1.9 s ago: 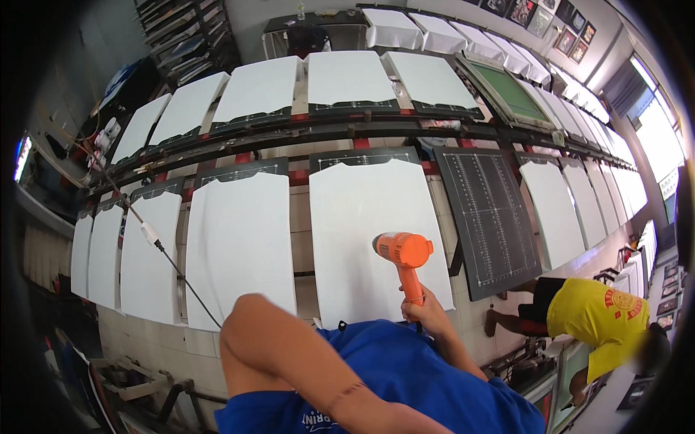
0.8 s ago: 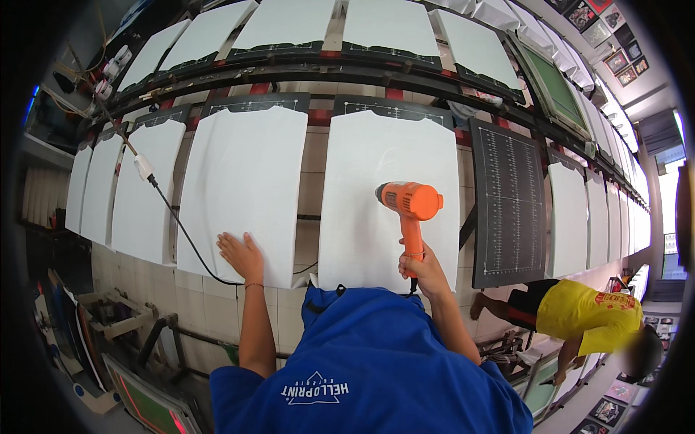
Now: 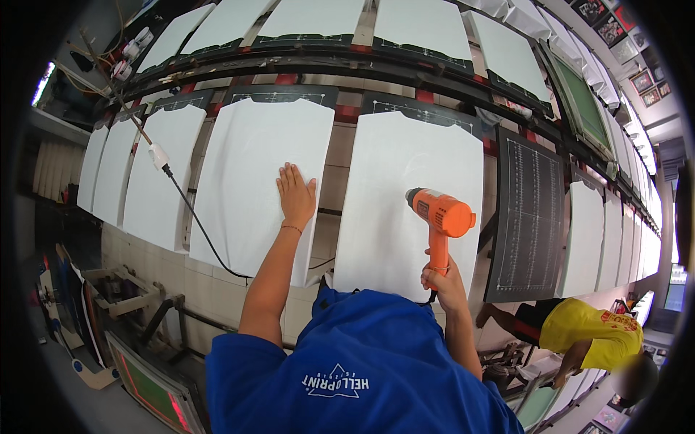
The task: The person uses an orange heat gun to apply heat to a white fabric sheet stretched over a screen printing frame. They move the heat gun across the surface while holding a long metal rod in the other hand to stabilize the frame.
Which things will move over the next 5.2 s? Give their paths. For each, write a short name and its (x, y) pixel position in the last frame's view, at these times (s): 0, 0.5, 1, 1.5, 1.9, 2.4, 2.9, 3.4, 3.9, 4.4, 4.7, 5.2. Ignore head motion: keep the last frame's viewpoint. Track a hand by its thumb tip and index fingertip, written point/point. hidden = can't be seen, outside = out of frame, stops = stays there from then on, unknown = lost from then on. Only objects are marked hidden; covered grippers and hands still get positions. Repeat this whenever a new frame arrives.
orange heat gun: (441, 219) (459, 221) (491, 227) (495, 216) (491, 208) (486, 241) (483, 265) (475, 280) (487, 235) (470, 166) (459, 146) (444, 144)
right hand: (426, 271)/(428, 253) (441, 269)/(443, 252) (466, 266)/(468, 254) (472, 255)/(472, 244) (469, 250)/(467, 239) (469, 284)/(466, 273) (467, 309)/(463, 298) (465, 324)/(459, 314) (479, 274)/(470, 269) (469, 201)/(462, 207) (456, 183)/(449, 184) (445, 183)/(438, 184)

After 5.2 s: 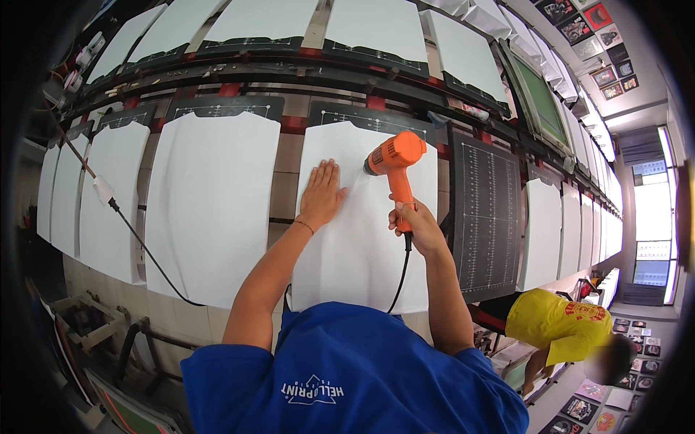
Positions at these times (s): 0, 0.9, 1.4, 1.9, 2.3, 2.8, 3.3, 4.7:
orange heat gun: (396, 159) (376, 154) (345, 145) (351, 146) (352, 172) (445, 262) (526, 306) (574, 203)
black power cord with white plug: (147, 250) (147, 250) (147, 250) (128, 228) (175, 254) (277, 286) (469, 295) (471, 260)
left hand: (343, 189)/(335, 165) (337, 228)/(325, 204) (335, 267)/(325, 242) (168, 249)/(148, 249) (236, 327)/(242, 309) (355, 323)/(351, 314) (473, 324)/(468, 317) (485, 286)/(477, 292)
right hand: (398, 202)/(391, 200) (383, 199)/(376, 197) (354, 192)/(351, 188) (348, 192)/(349, 195) (346, 216)/(344, 219) (426, 306)/(422, 291) (507, 332)/(504, 319) (575, 219)/(569, 221)

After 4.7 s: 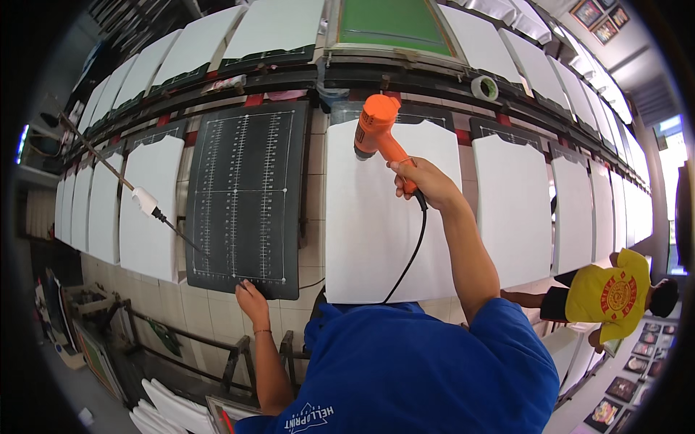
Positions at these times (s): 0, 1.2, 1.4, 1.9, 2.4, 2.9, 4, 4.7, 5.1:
orange heat gun: (379, 130) (374, 133) (379, 147) (397, 129) (387, 157) (363, 172) (415, 139) (444, 150) (440, 136)
right hand: (393, 164)/(394, 174) (385, 170)/(387, 177) (396, 175)/(399, 182) (403, 162)/(404, 169) (396, 198)/(398, 201) (382, 212)/(384, 217) (423, 174)/(422, 180) (448, 184)/(445, 190) (438, 171)/(434, 174)

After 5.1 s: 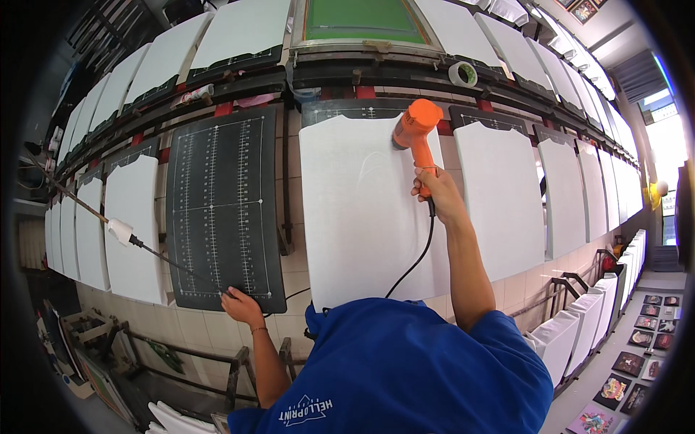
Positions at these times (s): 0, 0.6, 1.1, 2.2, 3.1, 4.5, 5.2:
orange heat gun: (418, 129) (439, 145) (423, 162) (405, 189) (338, 216) (420, 204) (344, 226)
right hand: (418, 167)/(415, 171) (436, 183)/(432, 185) (439, 197)/(435, 203) (419, 232)/(411, 230) (364, 257)/(364, 258) (429, 248)/(426, 250) (359, 269)/(358, 268)

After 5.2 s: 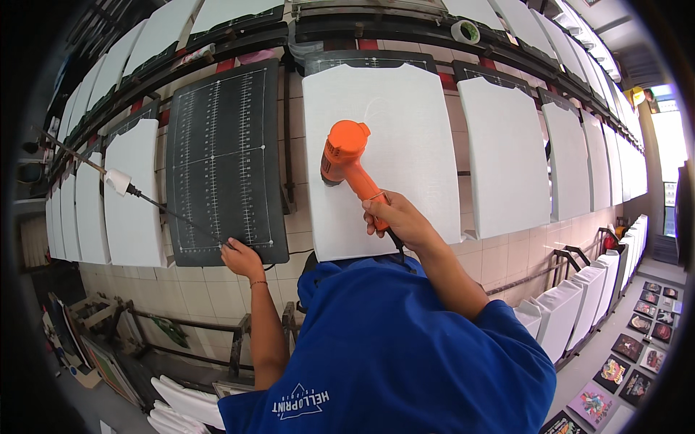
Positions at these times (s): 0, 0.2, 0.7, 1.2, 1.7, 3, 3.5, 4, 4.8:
orange heat gun: (349, 159) (384, 154) (441, 157) (392, 168) (447, 172) (373, 193) (371, 196) (393, 185) (430, 180)
right hand: (365, 203)/(363, 205) (398, 200)/(397, 205) (446, 199)/(440, 201) (411, 213)/(408, 216) (456, 214)/(446, 211) (396, 238)/(393, 238) (397, 242)/(395, 240) (414, 235)/(413, 237) (444, 231)/(441, 230)

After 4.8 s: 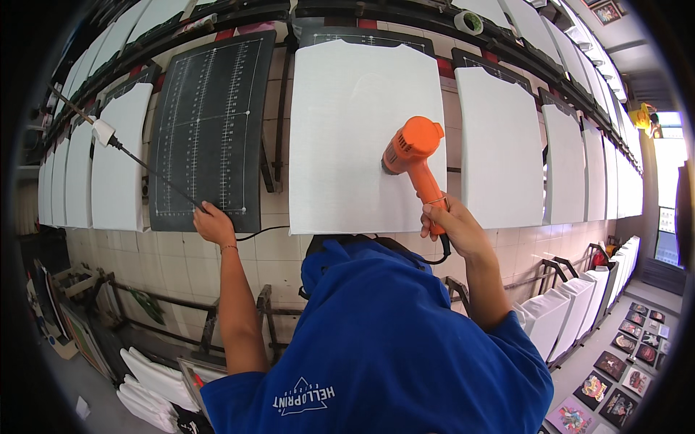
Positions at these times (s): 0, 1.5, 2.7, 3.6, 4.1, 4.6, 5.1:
orange heat gun: (414, 152) (460, 175) (431, 125) (480, 167) (549, 159) (552, 87) (518, 81)
black power cord with white plug: (159, 176) (160, 177) (150, 170) (154, 201) (301, 217) (313, 192) (306, 216)
left hand: (205, 202)/(203, 208) (204, 203)/(200, 209) (203, 205)/(201, 210) (211, 224)/(215, 229) (366, 233)/(363, 234) (376, 215)/(370, 220) (359, 229)/(351, 228)
right hand: (425, 208)/(423, 208) (460, 219)/(452, 220) (417, 172)/(413, 175) (482, 215)/(471, 211) (551, 195)/(542, 193) (560, 113)/(552, 120) (528, 107)/(524, 113)

